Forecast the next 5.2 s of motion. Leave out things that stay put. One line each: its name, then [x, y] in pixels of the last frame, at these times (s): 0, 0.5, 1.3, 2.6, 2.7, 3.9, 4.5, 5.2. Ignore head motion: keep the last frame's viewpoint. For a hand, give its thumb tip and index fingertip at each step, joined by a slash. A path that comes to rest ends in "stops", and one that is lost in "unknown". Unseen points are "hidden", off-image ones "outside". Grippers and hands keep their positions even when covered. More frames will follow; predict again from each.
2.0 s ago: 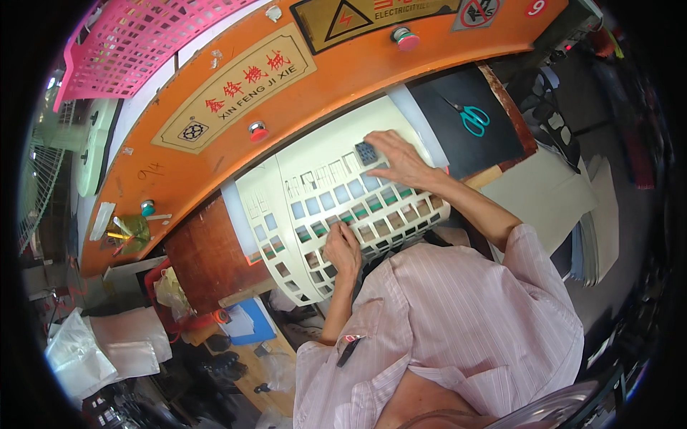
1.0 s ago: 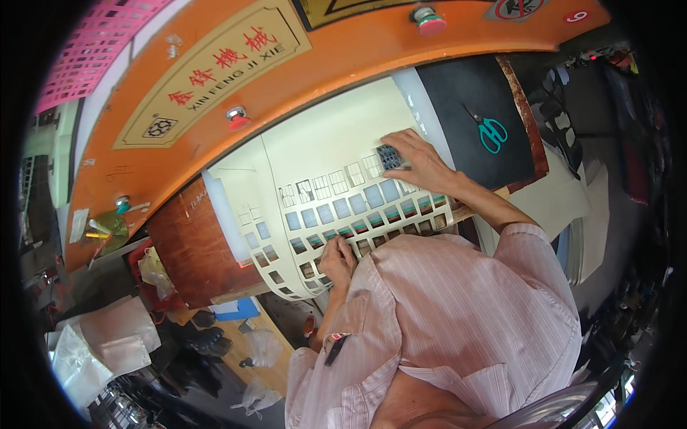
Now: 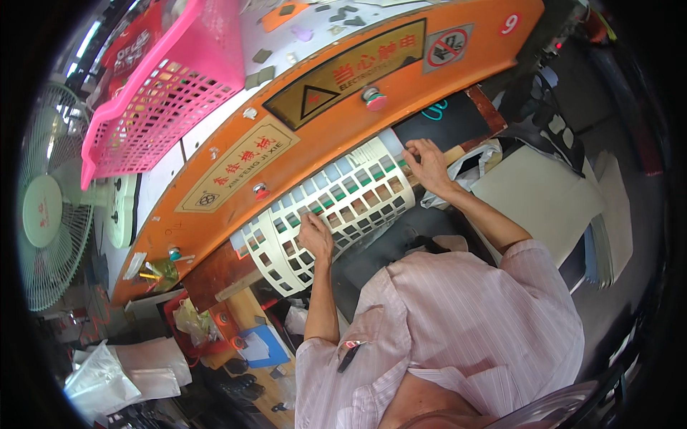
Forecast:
small dark cutting die: hidden hidden [341, 161] [348, 144] [348, 144] [348, 144] [355, 170] [392, 145]
cream sheet with rectangular cutouts: [327, 198] [321, 205] [323, 208] [316, 205] [317, 202] [322, 204] [329, 227] [327, 227]
left hand: [311, 213]/[315, 218] [311, 213]/[315, 220] [327, 237]/[329, 239] [321, 227]/[323, 228] [320, 225]/[323, 227] [316, 219]/[321, 225] [335, 257]/[339, 259] [329, 266]/[333, 266]
right hand: [403, 151]/[406, 148] [380, 147]/[385, 150] [346, 167]/[339, 145] [356, 116]/[359, 112] [356, 109]/[360, 107] [393, 169]/[398, 171] [361, 186]/[353, 169] [396, 154]/[393, 138]

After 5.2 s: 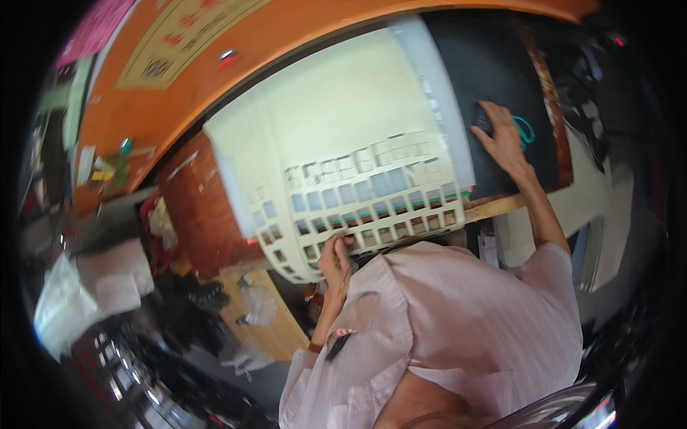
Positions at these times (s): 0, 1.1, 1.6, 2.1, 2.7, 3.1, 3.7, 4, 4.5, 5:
cream sheet with rectangular cutouts: [346, 177] [340, 176] [323, 188] [318, 201] [321, 182] [340, 150] [328, 157] [319, 163] [334, 138] [331, 136]
bunch of small cream cut pieces: hidden hidden hidden hidden [261, 184] [261, 184] [325, 171] [322, 174] [323, 170] [327, 171]
left hand: [339, 240]/[343, 235] [293, 267]/[299, 271] [293, 292]/[282, 302] [247, 223]/[245, 209] [254, 228]/[253, 221] [285, 184]/[281, 168] [344, 173]/[326, 145] [371, 166]/[349, 139] [372, 154]/[367, 143] [399, 148]/[379, 135]
right hand: [478, 128]/[484, 103] [324, 269]/[323, 266] [331, 307]/[316, 276] [366, 257]/[362, 249] [385, 199]/[389, 198] [401, 107]/[407, 98] [319, 7]/[336, 23] [210, 8]/[244, 7] outside outside

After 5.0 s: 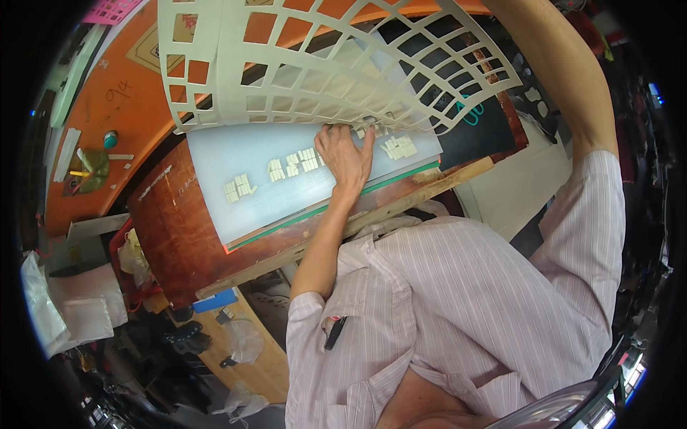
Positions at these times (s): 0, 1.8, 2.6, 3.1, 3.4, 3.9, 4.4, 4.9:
cream sheet with rectangular cutouts: [327, 70] hidden hidden [294, 82] [278, 87] [273, 98] [274, 101] [290, 96]
bunch of small cream cut pieces: [306, 160] [315, 157] [302, 160] [245, 173] [214, 189] [197, 210] [200, 204] [201, 214]
left hand: [370, 132]/[350, 125] [412, 146]/[413, 136] [360, 141]/[356, 126] [273, 169]/[268, 158] [233, 188]/[228, 179] [223, 203]/[218, 194] [206, 213]/[204, 207] [355, 182]/[353, 156]

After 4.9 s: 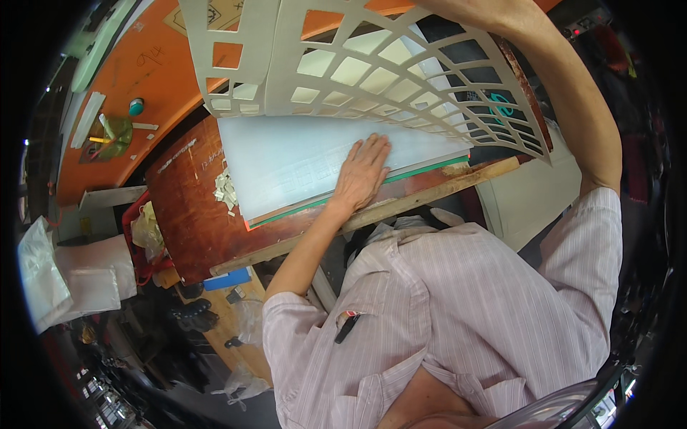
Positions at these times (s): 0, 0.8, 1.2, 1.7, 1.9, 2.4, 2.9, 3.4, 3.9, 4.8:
small dark cutting die: hidden [472, 94] [472, 94] [472, 94] [472, 94] [469, 92] [283, 173] [265, 187] [259, 185] [256, 176]
cream sheet with rectangular cutouts: [360, 70] [345, 159] [352, 160] [349, 160] [344, 163] [344, 162] [347, 154] [337, 157] [334, 160] [355, 184]
sliding wooden press table with cutting mats: [191, 204] [191, 204] [191, 204] [191, 204] [191, 204] [191, 204] [191, 204] [191, 204] [191, 204] [202, 234]
left hand: [385, 169]/[385, 144] [244, 227]/[245, 227] [255, 197]/[265, 205] [254, 228]/[263, 238] [257, 226]/[267, 237] [263, 231]/[269, 234] [275, 231]/[277, 230] [283, 231]/[283, 230] [305, 230]/[295, 225] [287, 212]/[277, 207]
right hand: outside [351, 249]/[348, 229] [465, 146]/[467, 159] [454, 160]/[452, 167] [448, 165]/[452, 172] [462, 101]/[465, 78] [288, 192]/[275, 163] [275, 201]/[262, 176] [271, 198]/[259, 168] [517, 107]/[510, 103]

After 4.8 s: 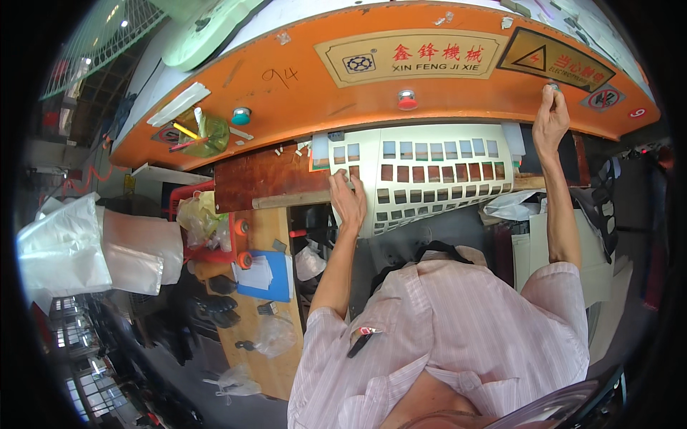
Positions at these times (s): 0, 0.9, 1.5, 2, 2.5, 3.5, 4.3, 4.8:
small dark cutting die: [336, 136] [338, 171] [339, 195] [356, 202] [354, 205] hidden [348, 187] [348, 201]
cream sheet with rectangular cutouts: [419, 166] [419, 168] [409, 200] [417, 207] [414, 204] [421, 226] [417, 220] [409, 197]
sliding wooden press table with cutting mats: [263, 180] [264, 183] [262, 199] [264, 200] [264, 200] [262, 225] [261, 233] [262, 197]
left hand: [353, 177]/[345, 171] [349, 176]/[346, 170] [351, 240]/[348, 233] [353, 258]/[350, 251] [352, 251]/[349, 244] [342, 231]/[339, 224] [345, 234]/[342, 228] [359, 249]/[355, 248]
right hand: [546, 89]/[543, 93] [521, 163]/[521, 164] [337, 211]/[334, 183] [355, 216]/[351, 190] [354, 217]/[349, 193] [539, 229]/[542, 224] [520, 228]/[525, 223] [344, 212]/[344, 189]

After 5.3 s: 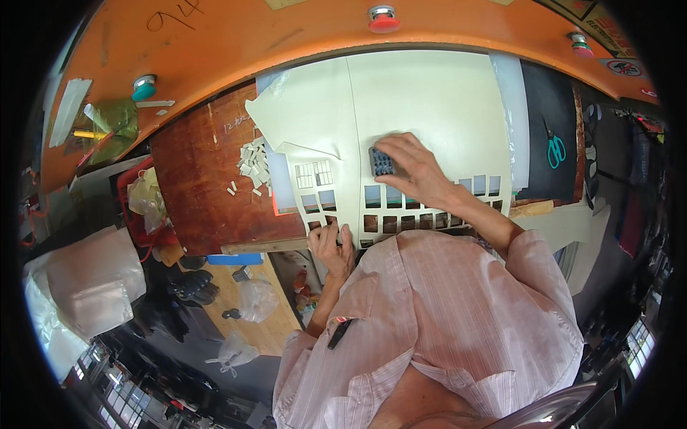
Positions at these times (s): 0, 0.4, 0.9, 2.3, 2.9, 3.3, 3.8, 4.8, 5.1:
small dark cutting die: [382, 162] [371, 156] [372, 134] [390, 161] [375, 156] [378, 154] [378, 154] [378, 154] [372, 180]
cream sheet with rectangular cutouts: [403, 166] [404, 157] [407, 181] [410, 181] [406, 177] [409, 176] [424, 189] [403, 175] [400, 179]
sliding wooden press table with cutting mats: [209, 177] [209, 193] [219, 215] [212, 199] [211, 200] [213, 209] [212, 218] [212, 206] [215, 213]
left hand: [346, 225]/[339, 221] [341, 214]/[336, 212] [338, 201]/[332, 200] [339, 205]/[334, 205] [337, 203]/[332, 203] [336, 199]/[331, 199] [335, 198]/[328, 193] [341, 197]/[330, 199] [340, 220]/[332, 223]
right hand: [379, 179]/[376, 143] [371, 174]/[371, 141] [519, 185]/[518, 183] [387, 180]/[394, 150] [373, 170]/[380, 141] [439, 193]/[453, 178] [574, 245]/[577, 239] [503, 183]/[518, 174] [365, 199]/[368, 161]

